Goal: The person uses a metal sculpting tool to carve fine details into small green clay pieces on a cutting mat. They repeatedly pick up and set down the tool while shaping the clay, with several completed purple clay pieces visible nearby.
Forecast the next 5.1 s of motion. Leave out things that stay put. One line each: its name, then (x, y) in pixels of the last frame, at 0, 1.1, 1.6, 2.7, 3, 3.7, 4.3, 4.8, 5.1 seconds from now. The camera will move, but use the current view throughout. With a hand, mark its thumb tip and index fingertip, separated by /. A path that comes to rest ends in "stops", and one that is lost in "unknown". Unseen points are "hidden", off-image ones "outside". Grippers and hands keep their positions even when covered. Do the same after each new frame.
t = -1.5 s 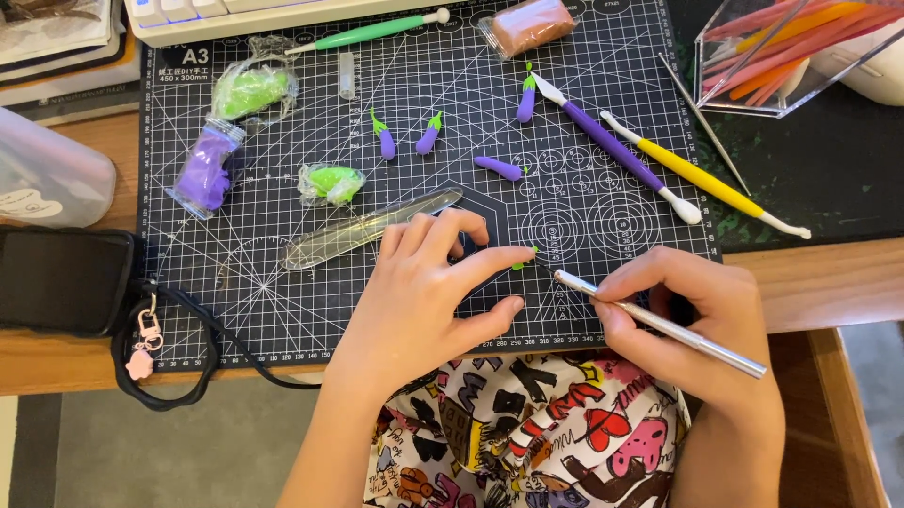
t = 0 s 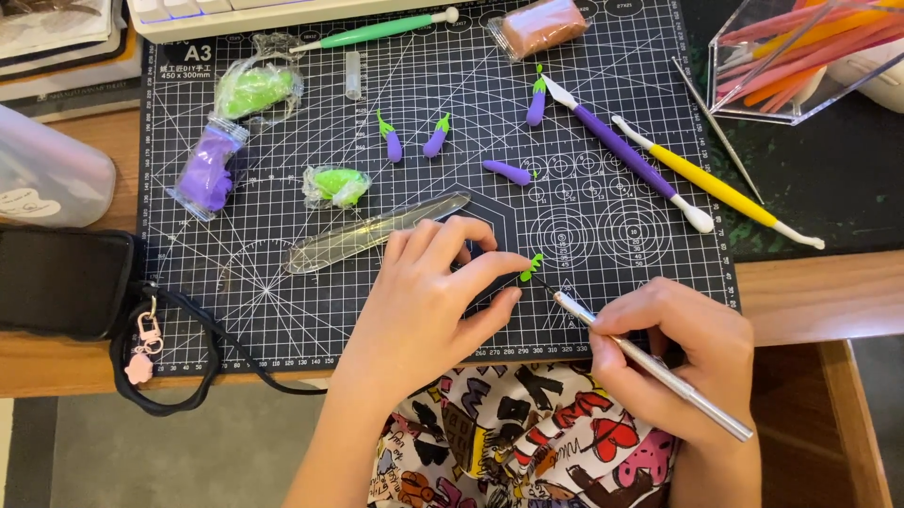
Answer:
silver metal craft knife: (646, 358) (664, 391) (669, 391) (667, 371) (661, 363) (646, 361) (662, 359) (652, 355) (650, 355)
left hand: (515, 291)/(520, 263) (518, 275)/(518, 259) (513, 268)/(518, 252) (528, 281)/(518, 279) (525, 270)/(517, 270) (518, 293)/(522, 281) stops
right hand: (598, 333)/(598, 340) (620, 343)/(622, 353) (622, 349)/(632, 354) (610, 339)/(628, 341) (607, 339)/(619, 338) (593, 337)/(604, 336) (609, 338)/(622, 332) (601, 333)/(610, 329) (601, 333)/(609, 329)

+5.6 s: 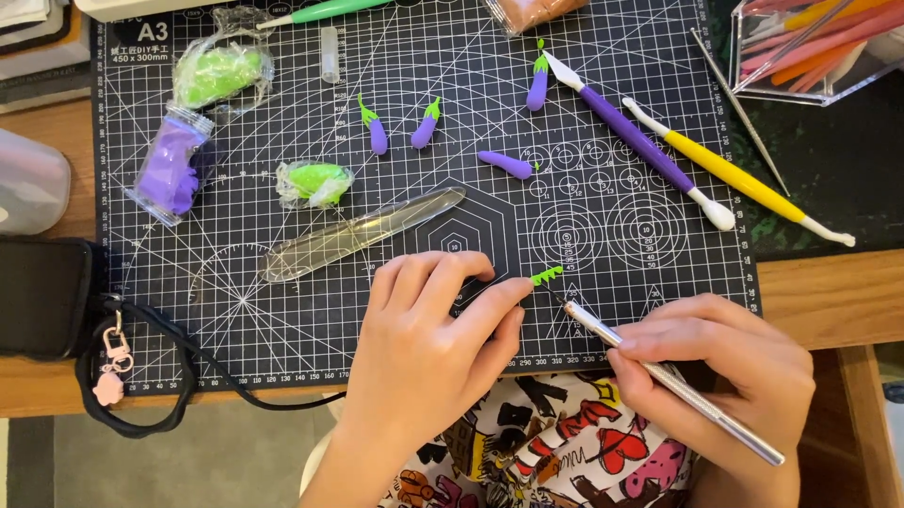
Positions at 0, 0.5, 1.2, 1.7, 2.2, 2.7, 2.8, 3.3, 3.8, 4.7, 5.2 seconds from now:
silver metal craft knife: (665, 374) (665, 375) (664, 376) (664, 375) (661, 374) (663, 376) (664, 376) (666, 380) (672, 384) (587, 400) (583, 399)
right hand: (609, 348)/(621, 347) (607, 346)/(619, 346) (606, 347)/(618, 347) (606, 347)/(618, 347) (606, 346)/(615, 348) (609, 347)/(631, 369) (610, 347)/(635, 369) (612, 348)/(636, 374) (616, 353)/(642, 382) (565, 367)/(577, 394) (563, 365)/(572, 393)

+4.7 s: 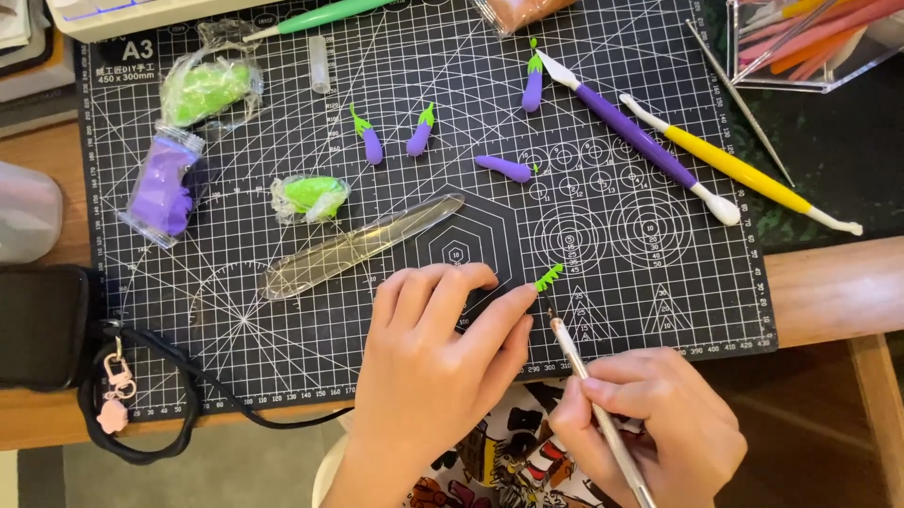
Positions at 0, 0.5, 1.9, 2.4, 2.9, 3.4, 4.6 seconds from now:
silver metal craft knife: (599, 408) (594, 407) (592, 434) (598, 432) (645, 424) (651, 425) (701, 448)
left hand: (524, 312)/(526, 296) (527, 312)/(528, 296) (530, 317)/(531, 296) (528, 318)/(530, 292) (527, 317)/(535, 289) (525, 318)/(534, 290) (545, 336)/(548, 318)
right hand: (574, 374)/(588, 402) (572, 372)/(583, 402) (569, 378)/(596, 420) (578, 385)/(602, 428) (597, 374)/(627, 412) (598, 373)/(632, 409) (637, 411)/(669, 423)

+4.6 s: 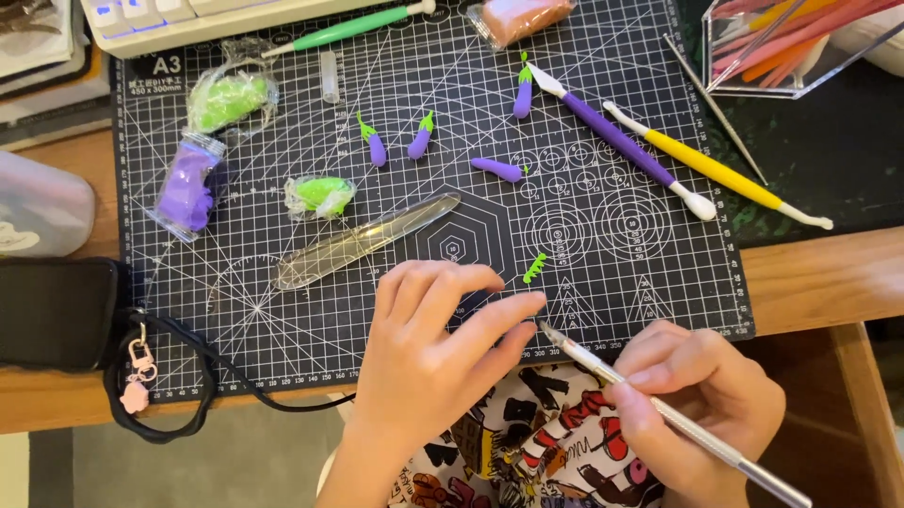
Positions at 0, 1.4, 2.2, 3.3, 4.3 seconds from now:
silver metal craft knife: (672, 416) (666, 362) (658, 353) stops
left hand: (531, 318)/(533, 300) (514, 294)/(517, 264) (513, 295)/(521, 270) stops
right hand: (615, 385)/(643, 396) (602, 339)/(616, 350) (598, 333)/(608, 341) stops

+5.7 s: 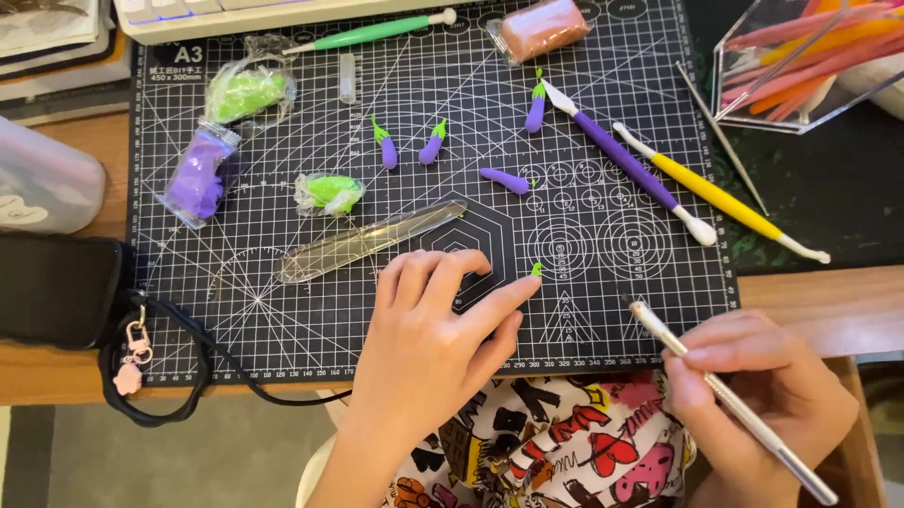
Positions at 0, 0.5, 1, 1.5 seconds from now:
silver metal craft knife: (725, 395) (643, 251) (687, 129) (679, 120)
left hand: (511, 312)/(528, 282) (513, 322)/(510, 288) (509, 328)/(504, 299) (502, 332)/(503, 306)
right hand: (672, 356)/(692, 357) (644, 248)/(615, 222) (716, 122)/(705, 141) (725, 124)/(661, 120)

